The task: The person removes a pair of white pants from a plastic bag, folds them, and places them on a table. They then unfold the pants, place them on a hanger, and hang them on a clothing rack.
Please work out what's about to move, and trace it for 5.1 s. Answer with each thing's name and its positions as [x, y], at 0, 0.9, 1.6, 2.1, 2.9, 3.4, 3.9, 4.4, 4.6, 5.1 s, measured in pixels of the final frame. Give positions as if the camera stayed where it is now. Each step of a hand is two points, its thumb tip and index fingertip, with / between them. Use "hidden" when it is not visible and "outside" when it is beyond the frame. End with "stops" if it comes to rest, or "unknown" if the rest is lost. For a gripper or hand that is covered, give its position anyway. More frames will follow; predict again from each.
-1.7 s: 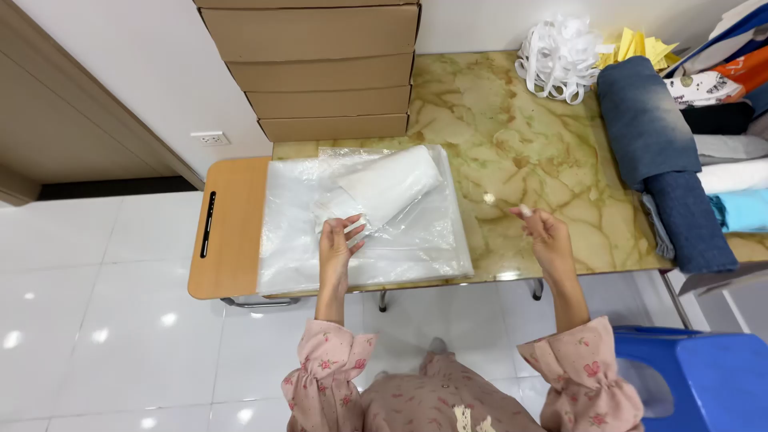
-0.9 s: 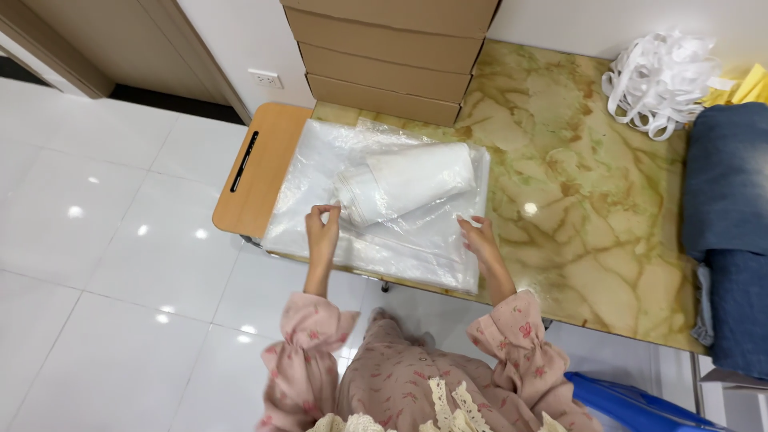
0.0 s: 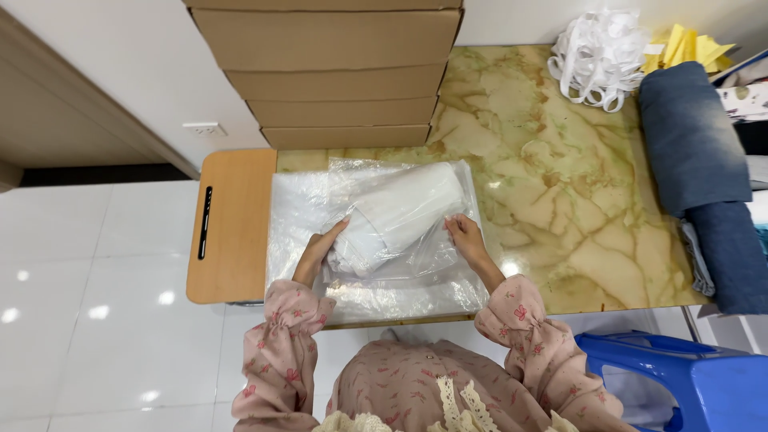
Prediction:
rolled white pants: [396, 218] [531, 172] [549, 175] [537, 174] [546, 155] [555, 166] stops
clear plastic zip bag: [396, 223] [571, 161] [630, 162] [608, 172] [666, 170] [667, 187] [711, 184] [722, 203] [710, 213] [717, 221]
left hand: [362, 215]/[338, 236] [491, 186]/[455, 184] [494, 195]/[483, 180] [489, 254]/[480, 225] [488, 198]/[479, 207] [537, 245]/[510, 250] [501, 248]/[509, 259] [526, 260]/[529, 283] [530, 260]/[534, 280] [533, 268]/[538, 289]
right hand: [448, 219]/[444, 230] [583, 174]/[576, 185] [606, 181]/[600, 177] [603, 232]/[606, 214] [654, 165]/[652, 158] [641, 193]/[628, 195] [729, 201]/[651, 195] [578, 255]/[562, 264] [534, 265]/[531, 282] [539, 270]/[553, 287]

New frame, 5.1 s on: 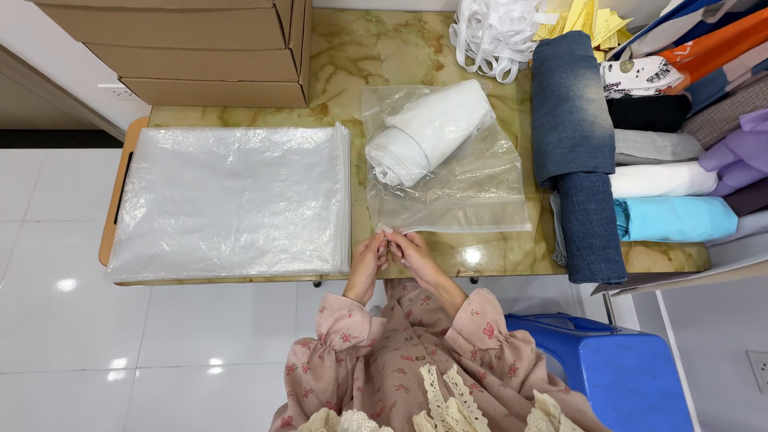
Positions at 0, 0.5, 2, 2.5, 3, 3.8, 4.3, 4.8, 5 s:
rolled white pants: [428, 132] [428, 132] [428, 132] [428, 132] [430, 137] [444, 158] [439, 169] [441, 162] [432, 163]
clear plastic zip bag: [442, 161] [441, 161] [433, 175] [437, 173] [434, 180] [437, 207] [429, 210] [424, 190] [417, 185]
left hand: [381, 230]/[380, 250] [342, 223]/[340, 241] [462, 225]/[469, 214] [415, 222]/[405, 183] [404, 176]/[392, 185] [411, 177]/[386, 190] [398, 169]/[395, 175] [400, 157]/[382, 173] [390, 175]/[389, 182]
right hand: [386, 232]/[396, 248] [513, 220]/[522, 232] [522, 210]/[532, 227] [516, 182]/[517, 197] [490, 169]/[488, 174] [528, 156]/[513, 172] [505, 149]/[507, 162] [520, 151]/[522, 159] [516, 142]/[517, 151]

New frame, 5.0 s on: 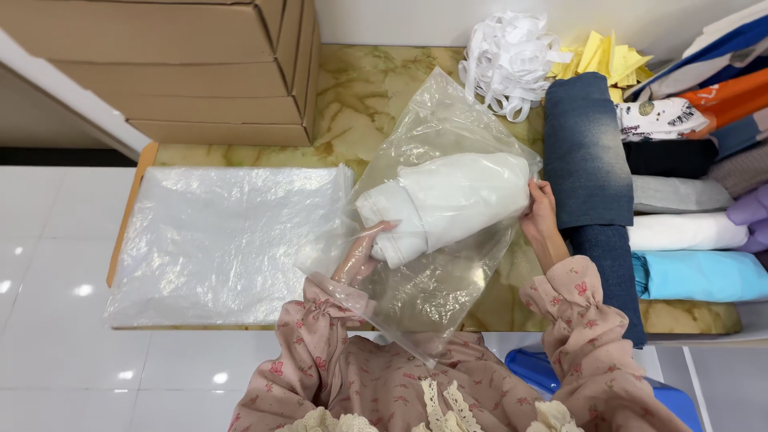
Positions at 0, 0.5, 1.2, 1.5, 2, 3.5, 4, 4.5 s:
rolled white pants: [444, 204] [411, 213] [383, 223] [347, 246] [349, 229] [255, 242] [240, 295] [223, 306]
clear plastic zip bag: [428, 216] [408, 203] [420, 188] [387, 187] [374, 206] [360, 178] [385, 179] [376, 185]
left hand: [400, 216]/[399, 219] [366, 236]/[370, 237] [332, 248]/[334, 243] [310, 276]/[294, 265] [308, 267]/[301, 258] [215, 280]/[235, 273] [189, 346]/[208, 335] [182, 380]/[199, 361]
right hand: [533, 176]/[534, 186] [506, 156]/[504, 164] [528, 135]/[524, 140] [489, 121]/[476, 118] [431, 126]/[418, 135] [434, 117]/[435, 119] [439, 137]/[471, 145] [421, 184]/[439, 163]

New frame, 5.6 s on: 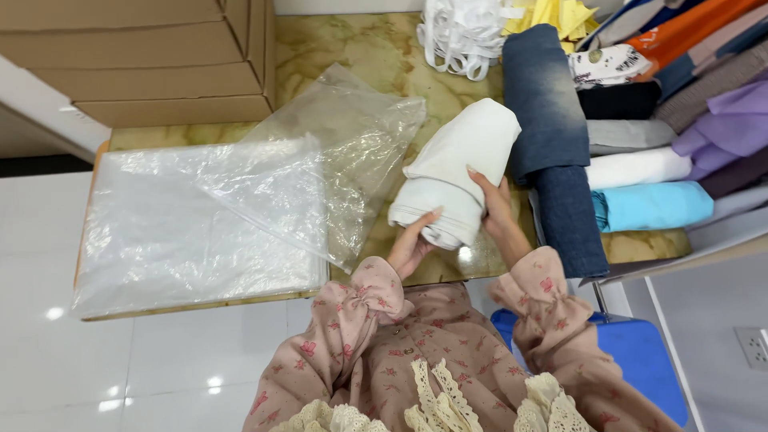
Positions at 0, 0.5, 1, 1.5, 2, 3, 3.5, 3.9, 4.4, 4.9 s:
rolled white pants: [458, 173] [494, 205] [506, 224] [494, 223] [502, 207] stops
clear plastic zip bag: [326, 166] [326, 166] [326, 166] [326, 166] [326, 166] [310, 149] [311, 156] [308, 174] [302, 178] [286, 171]
left hand: [441, 204]/[434, 206] [437, 203]/[422, 202] [497, 233]/[474, 223] [464, 232]/[454, 223] [340, 234]/[324, 230] [254, 222]/[240, 209] [244, 243]/[250, 252] [218, 253]/[221, 260] [224, 261]/[225, 266] [245, 215]/[266, 220]
right hand: [470, 168]/[488, 169] [504, 206]/[520, 184] [509, 216]/[533, 198] [485, 224]/[494, 195] [395, 210]/[404, 205] [429, 127]/[438, 137] [434, 145]/[434, 146] [440, 145]/[445, 151] [442, 153]/[441, 160] [372, 157]/[376, 160]

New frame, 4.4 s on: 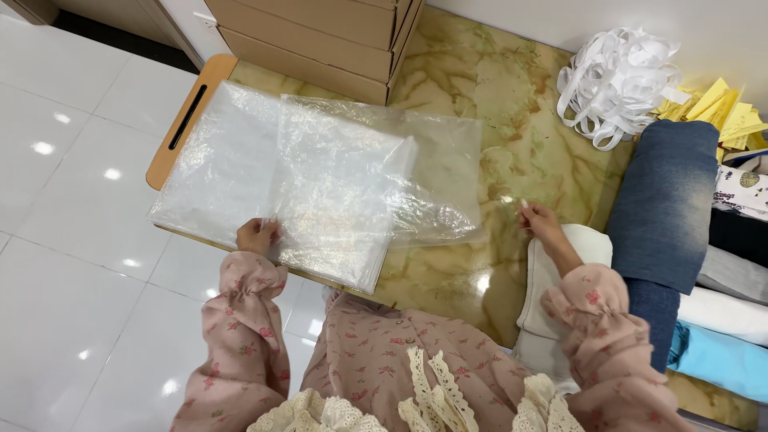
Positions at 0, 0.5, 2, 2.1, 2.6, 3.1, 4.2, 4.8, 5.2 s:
clear plastic zip bag: [374, 172] [365, 163] [392, 166] [392, 166] [391, 172] [393, 171] [391, 176] [398, 178] [395, 185]
left hand: [275, 219]/[274, 224] [314, 193]/[330, 203] [446, 223]/[446, 223] [403, 214]/[405, 203] [368, 219]/[357, 198] [331, 207]/[310, 191] [425, 162]/[410, 139] [374, 139]/[375, 123] [345, 129]/[333, 109]
right hand: [521, 204]/[516, 210] [452, 181]/[454, 186] [489, 202]/[512, 178] [463, 201]/[476, 175] [437, 222]/[445, 197] [372, 203]/[374, 176] [473, 179]/[485, 157] [372, 150]/[374, 134] [462, 140]/[475, 120]

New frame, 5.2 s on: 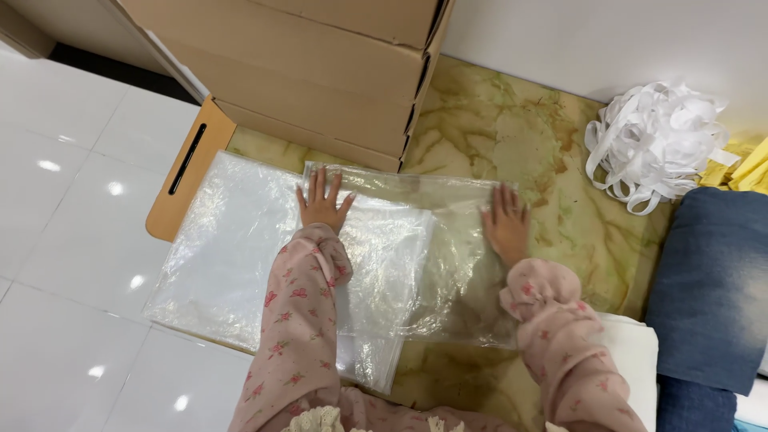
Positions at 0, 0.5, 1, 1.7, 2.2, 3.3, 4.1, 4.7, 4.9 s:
clear plastic zip bag: [408, 254] [405, 247] [409, 247] [404, 252] [408, 245] [457, 269] [472, 274] stops
left hand: [353, 196]/[340, 174] [336, 189]/[323, 165] [340, 185]/[324, 164] [338, 186]/[322, 166] [322, 193]/[296, 188] [360, 294]/[355, 285] [396, 325]/[398, 320] [415, 315]/[416, 317] [411, 318]/[417, 323]
right hand: [480, 208]/[494, 184] [462, 221]/[468, 195] [506, 194]/[515, 199] [462, 212]/[471, 187] [494, 231]/[506, 205] [458, 236]/[460, 213] [417, 311]/[410, 289] [415, 307]/[422, 306] [417, 318]/[424, 315]

